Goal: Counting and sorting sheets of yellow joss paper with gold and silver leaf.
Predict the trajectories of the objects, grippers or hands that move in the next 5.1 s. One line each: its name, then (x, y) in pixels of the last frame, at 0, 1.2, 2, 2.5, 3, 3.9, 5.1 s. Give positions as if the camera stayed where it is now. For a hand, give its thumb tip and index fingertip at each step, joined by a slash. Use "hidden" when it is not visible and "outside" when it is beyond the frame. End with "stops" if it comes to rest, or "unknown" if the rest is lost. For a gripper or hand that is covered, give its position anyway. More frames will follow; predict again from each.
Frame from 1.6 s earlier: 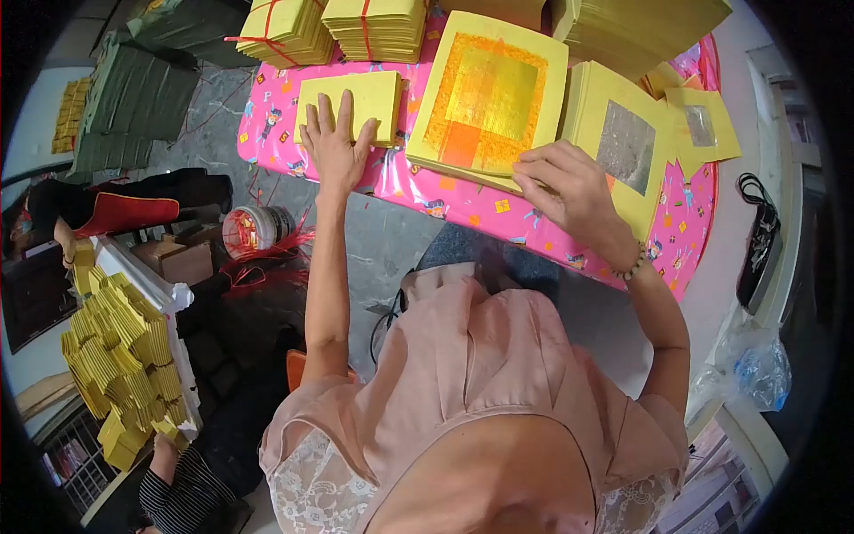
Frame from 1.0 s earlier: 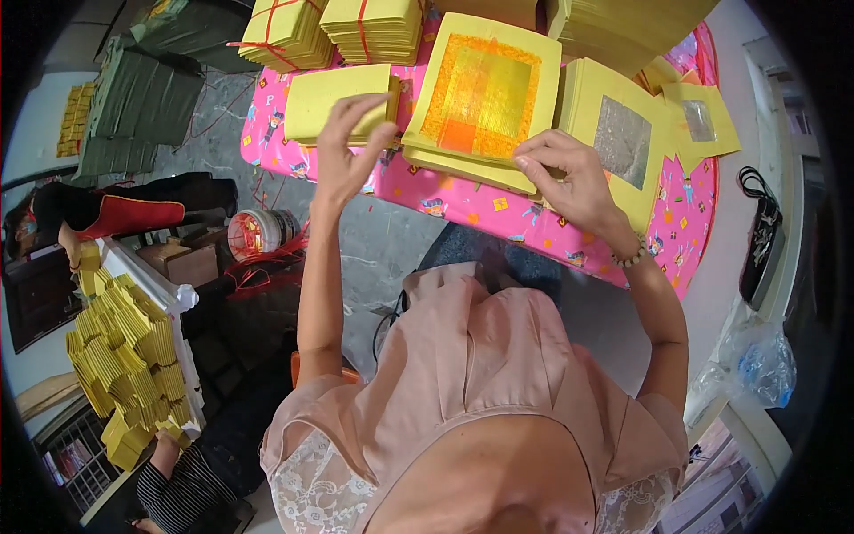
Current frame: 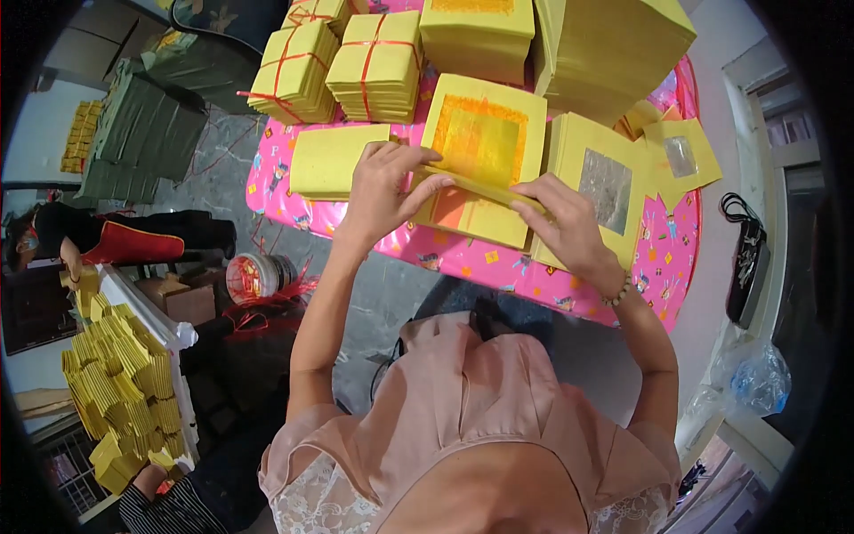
batch of yellow gold-leaf joss paper: (483, 150) (493, 103) (497, 108) (497, 115) (481, 116) (326, 175) (356, 167)
left hand: (445, 187)/(432, 161) (510, 179)/(502, 120) (506, 178)/(499, 113) (484, 163)/(483, 111) (474, 121)/(474, 126) (331, 172)/(326, 168) (341, 177)/(335, 159)
right hand: (516, 211)/(520, 190) (504, 98)/(504, 89) (503, 187)/(499, 136) (504, 176)/(502, 132) (511, 156)/(509, 136) (526, 189)/(520, 171) (513, 216)/(518, 218)

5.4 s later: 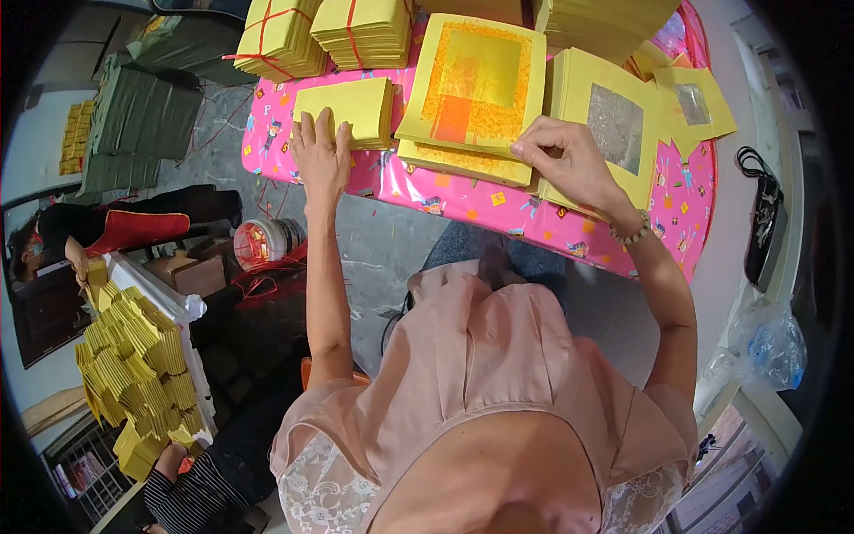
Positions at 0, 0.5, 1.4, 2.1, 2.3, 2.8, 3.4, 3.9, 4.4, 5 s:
batch of yellow gold-leaf joss paper: (476, 84) (476, 85) (479, 87) (475, 85) (478, 82) (476, 80) (476, 80) (474, 78) (481, 72) (482, 55)
left hand: (346, 126)/(324, 110) (340, 120)/(319, 103) (436, 161)/(439, 126) (458, 134)/(470, 101) (444, 119)/(454, 70) (435, 134)/(473, 122) (438, 139)/(473, 121) (473, 150)/(478, 86) (464, 126)/(477, 90) (511, 117)/(507, 59)
right hand: (518, 149)/(525, 154) (518, 147)/(523, 151) (516, 147)/(528, 152) (536, 167)/(558, 141) (546, 177)/(559, 149) (533, 165)/(540, 145) (531, 156)/(538, 145) (522, 121)/(527, 108) (512, 115)/(523, 100) (522, 44)/(536, 35)

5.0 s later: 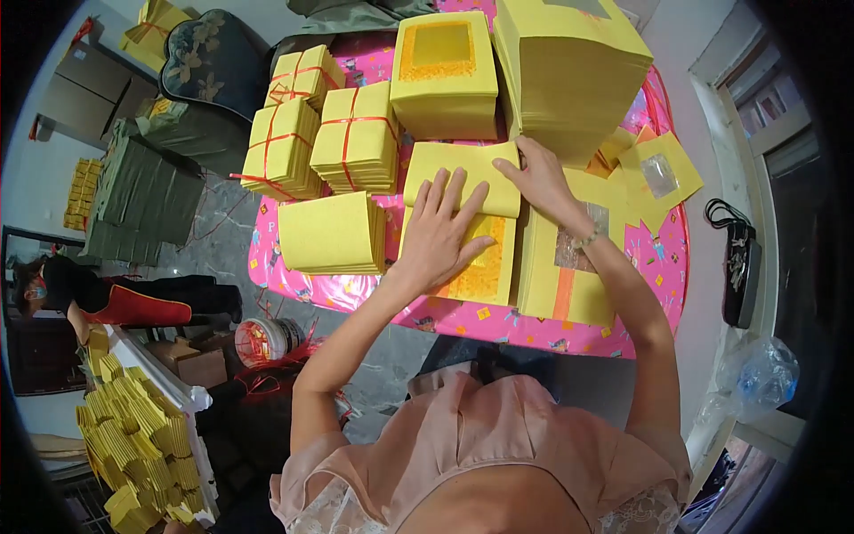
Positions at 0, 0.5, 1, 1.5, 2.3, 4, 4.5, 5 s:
batch of yellow gold-leaf joss paper: (463, 179) (463, 179) (464, 180) (465, 180) (463, 181) (337, 237) (329, 231) (329, 231)
left hand: (491, 238)/(485, 184) (491, 239)/(483, 186) (490, 239)/(482, 188) (490, 238)/(483, 187) (461, 229)/(454, 181) (337, 260)/(345, 238) (345, 261)/(346, 243) (339, 249)/(339, 237)
right hand: (498, 163)/(510, 149) (475, 162)/(479, 145) (474, 165)/(478, 149) (481, 262)/(488, 202) (484, 228)/(485, 193) (494, 259)/(490, 236) (494, 281)/(493, 252) (492, 289)/(497, 280)

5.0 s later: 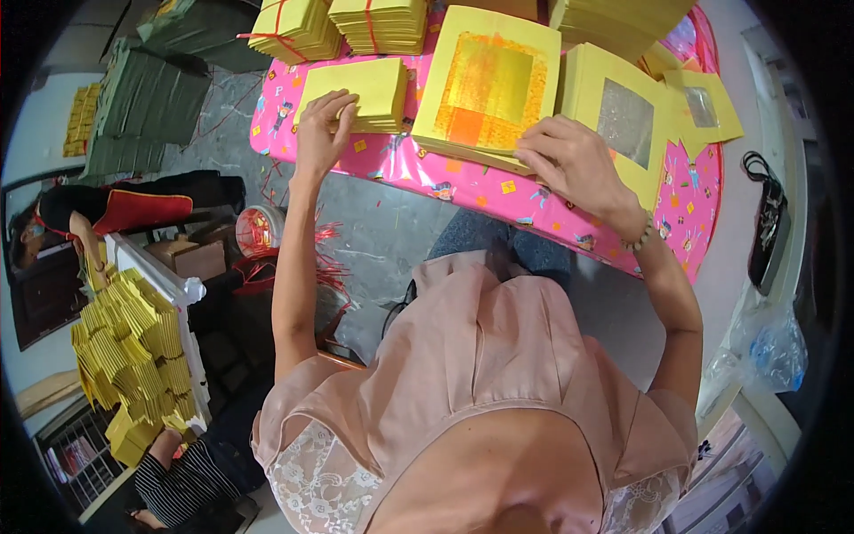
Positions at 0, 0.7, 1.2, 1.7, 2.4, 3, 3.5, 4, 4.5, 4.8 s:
batch of yellow gold-leaf joss paper: (488, 83) (494, 80) (495, 79) (494, 81) (500, 42) (500, 43) (504, 39) (498, 39) (496, 32) (456, 13)
left hand: (352, 108)/(353, 97) (448, 142)/(452, 117) (448, 141)/(450, 122) (453, 127)/(448, 117) (514, 104)/(513, 48) (513, 102)/(512, 51) (511, 107)/(510, 53) (517, 109)/(501, 48) (516, 75)/(507, 45) (450, 43)/(466, 11)
right hand: (524, 157)/(530, 149) (525, 141)/(529, 142) (526, 139)/(531, 141) (526, 142)/(529, 135) (534, 24)/(539, 28) (516, 32)/(518, 28) (503, 120)/(518, 65) (507, 123)/(520, 64) (533, 74)/(529, 55) (546, 66)/(540, 36)

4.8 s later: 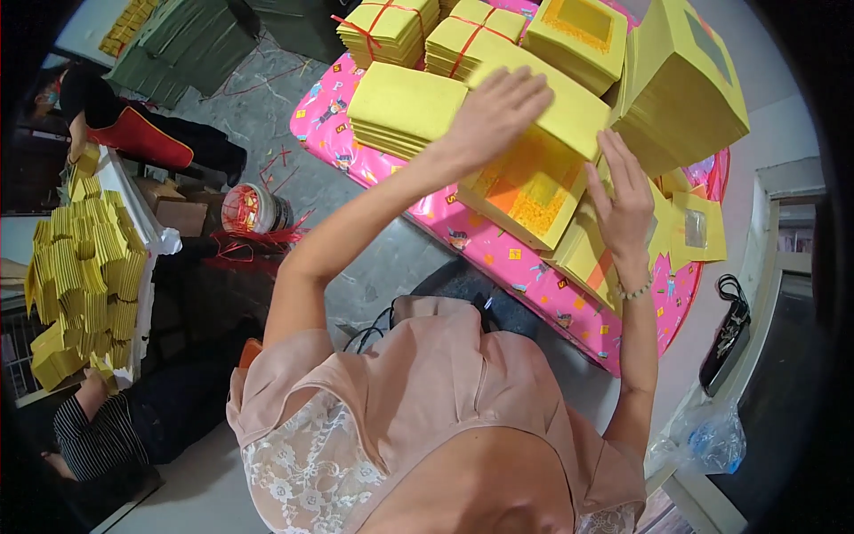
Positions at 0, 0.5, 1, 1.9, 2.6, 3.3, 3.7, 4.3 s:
batch of yellow gold-leaf joss paper: (544, 96) (406, 105) stops
batch of yellow gold-leaf joss paper: hidden (533, 162) (533, 162) (533, 162) (540, 156) (542, 153) (557, 139) (548, 131)
left hand: (518, 114)/(544, 93) (387, 127)/(416, 101) (391, 138)/(418, 112) (415, 146)/(428, 120) (458, 167)/(472, 134) (492, 191)/(495, 169) (530, 170)/(551, 132) (553, 187)/(568, 136)
right hand: (589, 164)/(595, 138) (582, 201)/(583, 181) (550, 213)/(548, 198) (536, 235)/(543, 210) (543, 215)/(544, 215) (545, 210)/(545, 213) (587, 149)/(591, 154) (574, 114)/(572, 113)

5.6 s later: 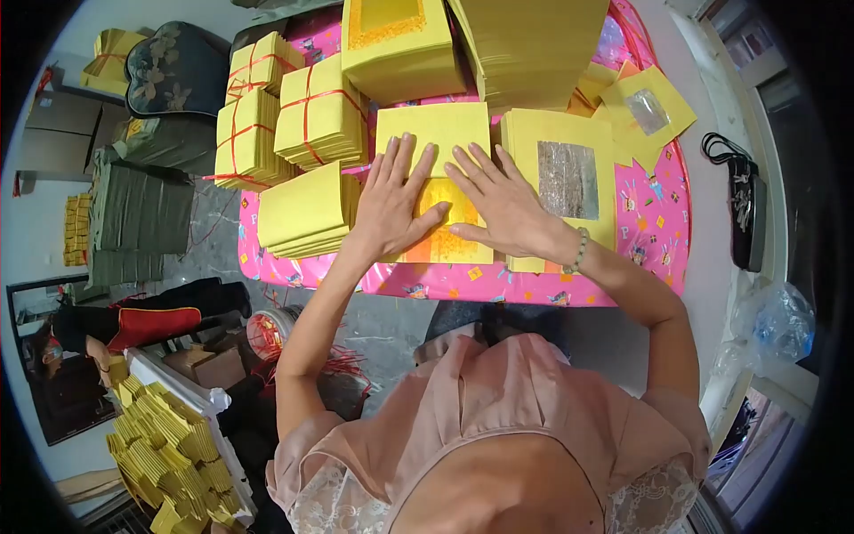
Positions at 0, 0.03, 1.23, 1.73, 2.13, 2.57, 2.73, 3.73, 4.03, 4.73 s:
batch of yellow gold-leaf joss paper: (432, 140) (430, 141) (281, 198) (302, 217) stops
batch of yellow gold-leaf joss paper: hidden hidden (429, 187) (429, 187) (429, 187) (429, 187) (429, 187) (430, 180) (430, 173) (432, 141)
left hand: (448, 206)/(433, 145) (445, 207)/(429, 147) (288, 215)/(287, 183) (307, 236)/(311, 204) (315, 242)/(313, 212) (324, 233)/(314, 211) (324, 232)/(313, 205) (332, 218)/(325, 187) (419, 249)/(411, 199) (464, 200)/(452, 143)
right hand: (453, 229)/(449, 164) (453, 229)/(449, 164) (479, 184)/(469, 153) (481, 196)/(473, 178) (487, 220)/(478, 197) (482, 253)/(476, 224) (479, 256)/(474, 228) (479, 230)/(485, 228) (477, 219)/(485, 216) (458, 93)/(465, 96)

